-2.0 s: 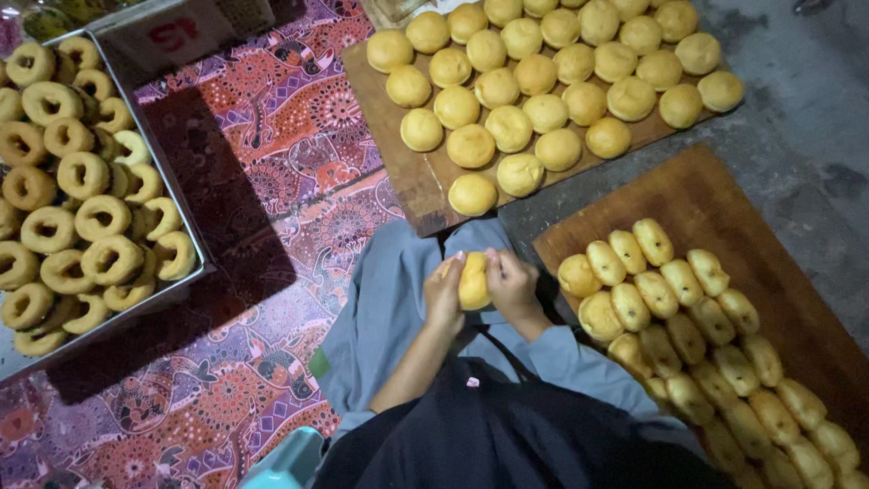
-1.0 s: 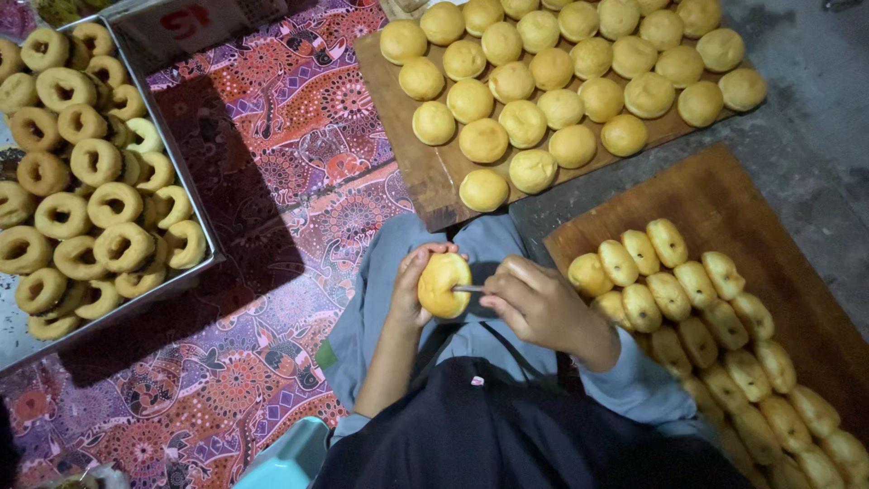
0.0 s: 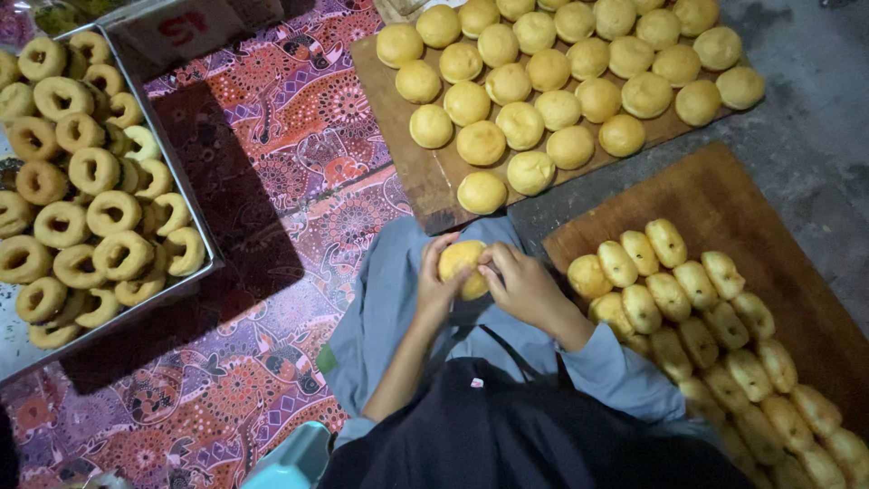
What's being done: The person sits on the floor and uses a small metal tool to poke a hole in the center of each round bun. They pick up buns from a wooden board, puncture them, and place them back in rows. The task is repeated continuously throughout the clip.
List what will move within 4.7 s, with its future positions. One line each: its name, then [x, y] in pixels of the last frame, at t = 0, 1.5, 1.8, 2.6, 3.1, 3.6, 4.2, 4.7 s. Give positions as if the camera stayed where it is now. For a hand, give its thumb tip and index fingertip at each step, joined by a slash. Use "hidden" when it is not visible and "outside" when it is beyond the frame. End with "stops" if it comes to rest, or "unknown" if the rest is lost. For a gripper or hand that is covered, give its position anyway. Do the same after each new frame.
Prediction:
small metal poking tool: hidden [506, 253] [510, 261] [504, 256] [513, 248] [524, 239] [553, 257] [536, 251]
round golden bun: [464, 269] [432, 203] stops
round golden bun: [481, 193] [456, 236] [472, 258] [472, 271] [472, 257] [457, 245] [436, 179] [420, 174]
left hand: [474, 265]/[458, 235] [435, 215]/[442, 206] [473, 239]/[473, 232] [471, 243]/[480, 238] [453, 236]/[461, 231] [473, 272]/[466, 215] [433, 200]/[452, 166] [442, 137]/[415, 115]
right hand: [480, 270]/[484, 262] [511, 250]/[517, 251] [499, 246]/[502, 256] [483, 240]/[486, 251] [483, 226]/[488, 238] [529, 218]/[535, 223] [552, 253]/[564, 250] [537, 263]/[555, 257]

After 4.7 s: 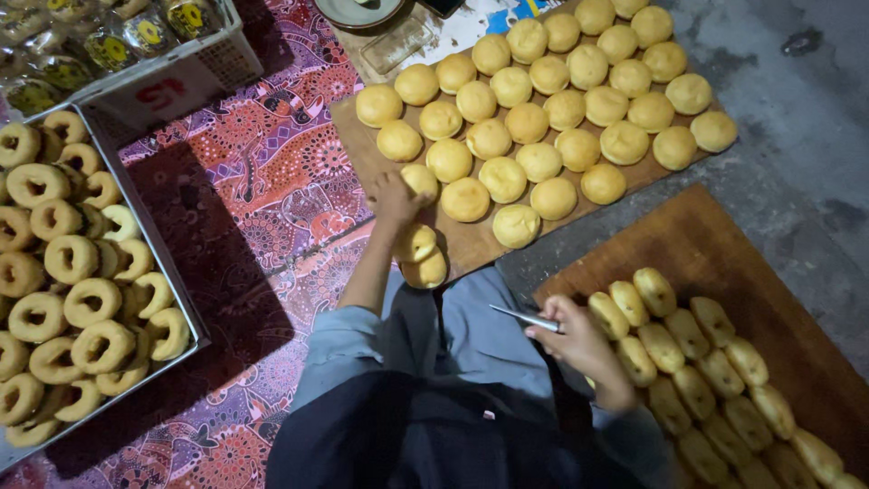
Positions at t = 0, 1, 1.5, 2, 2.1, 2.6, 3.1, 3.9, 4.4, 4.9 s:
small metal poking tool: [527, 318] [506, 339] [492, 353] [488, 342] [487, 330] [476, 321] [473, 321] [472, 315] [472, 317] [498, 299]
round golden bun: [418, 183] [448, 357] [448, 358] [448, 360] [448, 355] [443, 345] [440, 343] [435, 338] [440, 338] [436, 296]
left hand: [425, 196]/[397, 177] [459, 322]/[459, 305] [441, 322]/[448, 310] [452, 317]/[457, 309] [452, 314]/[457, 307] [420, 304]/[440, 304] [424, 306]/[436, 301] [421, 306]/[432, 300] [421, 305]/[431, 299] [438, 299]/[436, 270]
right hand: [529, 331]/[546, 323] [472, 336]/[477, 340] [482, 330]/[485, 340] [469, 325]/[470, 331] [464, 317]/[470, 325] [456, 305]/[459, 309] [455, 305]/[458, 307] [453, 301]/[458, 312] [452, 305]/[457, 314] [507, 276]/[510, 283]

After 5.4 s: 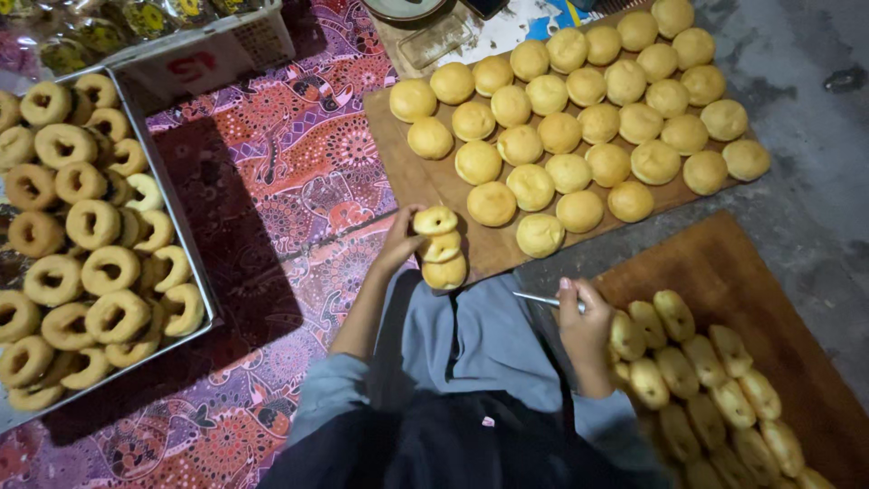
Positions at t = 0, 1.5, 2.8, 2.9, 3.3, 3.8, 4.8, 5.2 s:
small metal poking tool: [549, 300] [493, 322] [501, 348] [505, 347] [502, 338] [531, 297] [559, 279] [539, 277]
round golden bun: [429, 137] [440, 306] [463, 347] [461, 351] [464, 345] [445, 258] [409, 188] [409, 188]
round golden bun: [413, 101] [413, 101] [413, 101] [413, 101] [413, 101] [413, 101] [421, 84] [475, 220]
left hand: [426, 238]/[425, 209] [413, 284]/[424, 264] [454, 318]/[455, 304] [459, 318]/[460, 306] [463, 317]/[462, 303] [454, 286]/[451, 238] [429, 105]/[397, 85] [447, 213]/[446, 191]
right hand: [564, 283]/[561, 296] [501, 323]/[502, 320] [498, 328]/[497, 334] [488, 325]/[489, 335] [487, 318]/[489, 326] [545, 284]/[541, 286] [574, 263]/[568, 275] [545, 287]/[543, 274]

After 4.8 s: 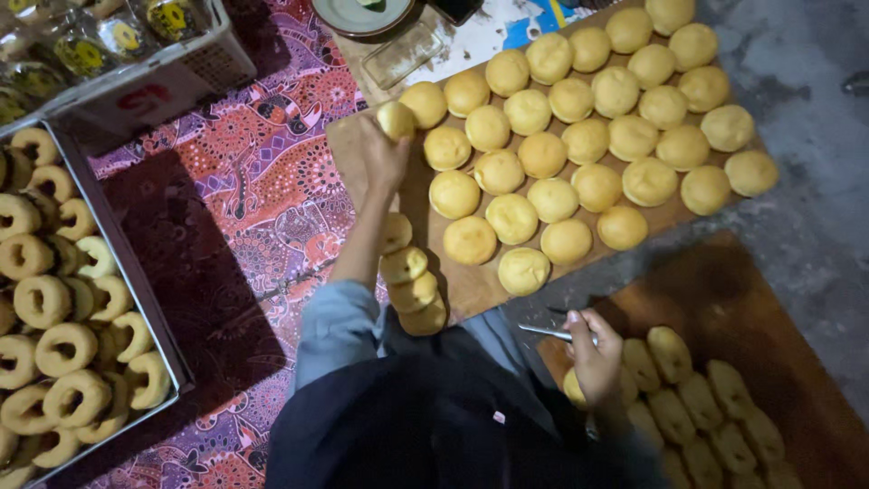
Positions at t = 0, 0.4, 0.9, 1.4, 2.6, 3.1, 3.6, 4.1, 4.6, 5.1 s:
small metal poking tool: [555, 334] [530, 352] [496, 449] [506, 451] [504, 403] [518, 371] [563, 348] [556, 365] [538, 389] [502, 412]
round golden bun: [395, 121] [447, 304] [423, 432] [448, 473] [464, 434] [445, 373] [399, 202] [382, 199] stops
round golden bun: [470, 240] [470, 240] [470, 240] [470, 240] [470, 240] [470, 240] [470, 240] [490, 236] [419, 362] [425, 378]
left hand: [410, 132]/[373, 113] [424, 285]/[425, 254] [410, 392]/[409, 352] [458, 420]/[453, 387] [455, 383]/[461, 366] [456, 382]/[452, 326] [406, 211]/[409, 183] [496, 250]/[473, 222] [363, 349]/[435, 325] [379, 369]/[405, 348]
right hand: [571, 317]/[565, 329] [536, 364]/[534, 347] [503, 447]/[513, 450] [502, 429]/[498, 432] [489, 382]/[488, 388] [537, 357]/[533, 363] [586, 330]/[577, 345] [582, 351]/[571, 364] [566, 373]/[557, 385] [507, 419]/[507, 409]

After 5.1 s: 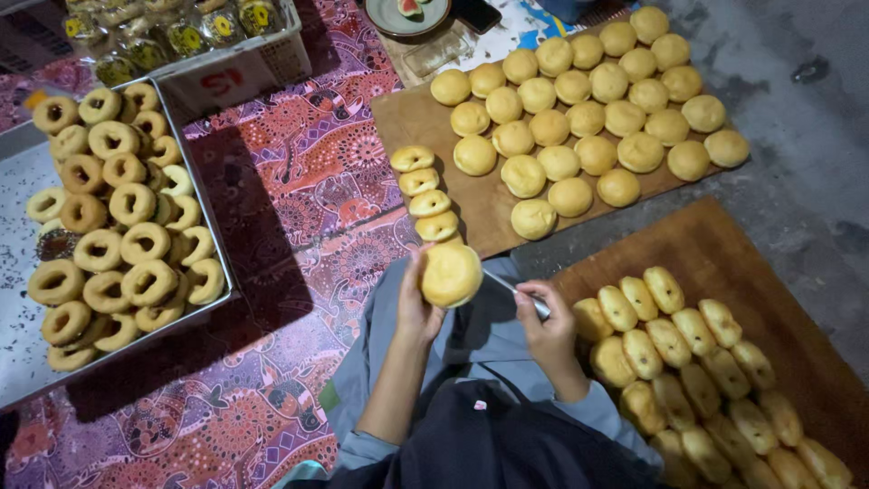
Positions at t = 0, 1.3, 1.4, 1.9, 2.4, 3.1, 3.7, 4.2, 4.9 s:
small metal poking tool: [516, 292] [518, 306] [522, 306] [526, 303] [515, 298] [574, 305] [612, 296] [574, 276] [523, 295]
round golden bun: [449, 274] [480, 301] [478, 297] [487, 305] [483, 295] [484, 263] [476, 225] stops
round golden bun: [475, 155] [475, 155] [475, 155] [475, 155] [475, 155] [475, 155] [479, 152] [503, 176] [469, 293]
left hand: [413, 254]/[435, 245] [458, 268]/[482, 267] [451, 267]/[477, 267] [466, 273]/[483, 269] [504, 334]/[480, 268] [495, 293]/[489, 235] [499, 172]/[482, 162] [503, 177]/[475, 161] [474, 284]/[474, 253]
right hand: [520, 297]/[520, 291] [511, 286]/[512, 297] [524, 289]/[521, 292] [514, 283]/[509, 293] [513, 275]/[515, 284] [585, 293]/[587, 296] [623, 286]/[622, 291] [583, 277]/[583, 274] [532, 281]/[534, 288]

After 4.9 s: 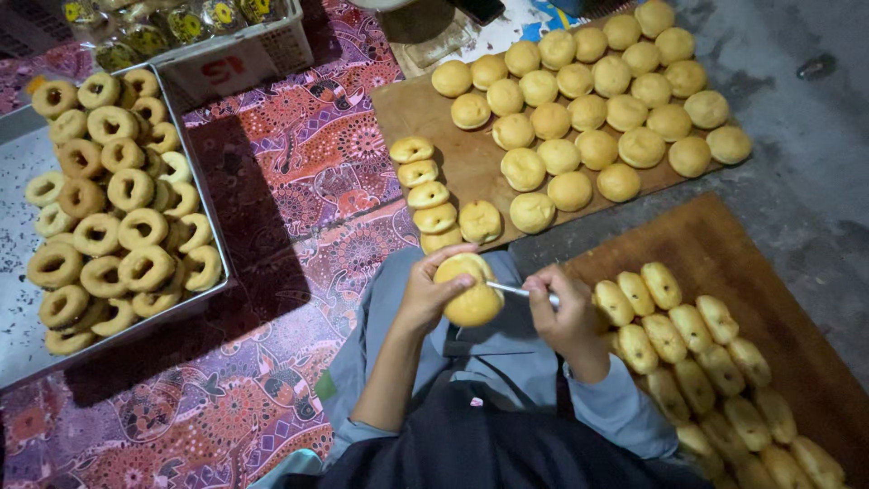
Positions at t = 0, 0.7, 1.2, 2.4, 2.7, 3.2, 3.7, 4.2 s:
small metal poking tool: [521, 292] [519, 288] [523, 295] [506, 288] [505, 289] [587, 279] [585, 279] [562, 268]
round golden bun: [468, 289] [462, 281] [479, 291] [464, 297] [467, 294] [482, 210] [471, 189] [471, 189]
left hand: [473, 281]/[473, 250] [470, 272]/[465, 252] [484, 276]/[479, 252] [458, 273]/[461, 270] [482, 290]/[465, 267] [474, 231]/[497, 194] [482, 179]/[471, 180] [483, 123]/[463, 115]
right hand: [531, 279]/[533, 285] [527, 271]/[523, 279] [520, 272]/[515, 286] [493, 267]/[487, 278] [492, 271]/[491, 278] [610, 263]/[601, 277] [605, 262]/[596, 276] [576, 251]/[571, 264]

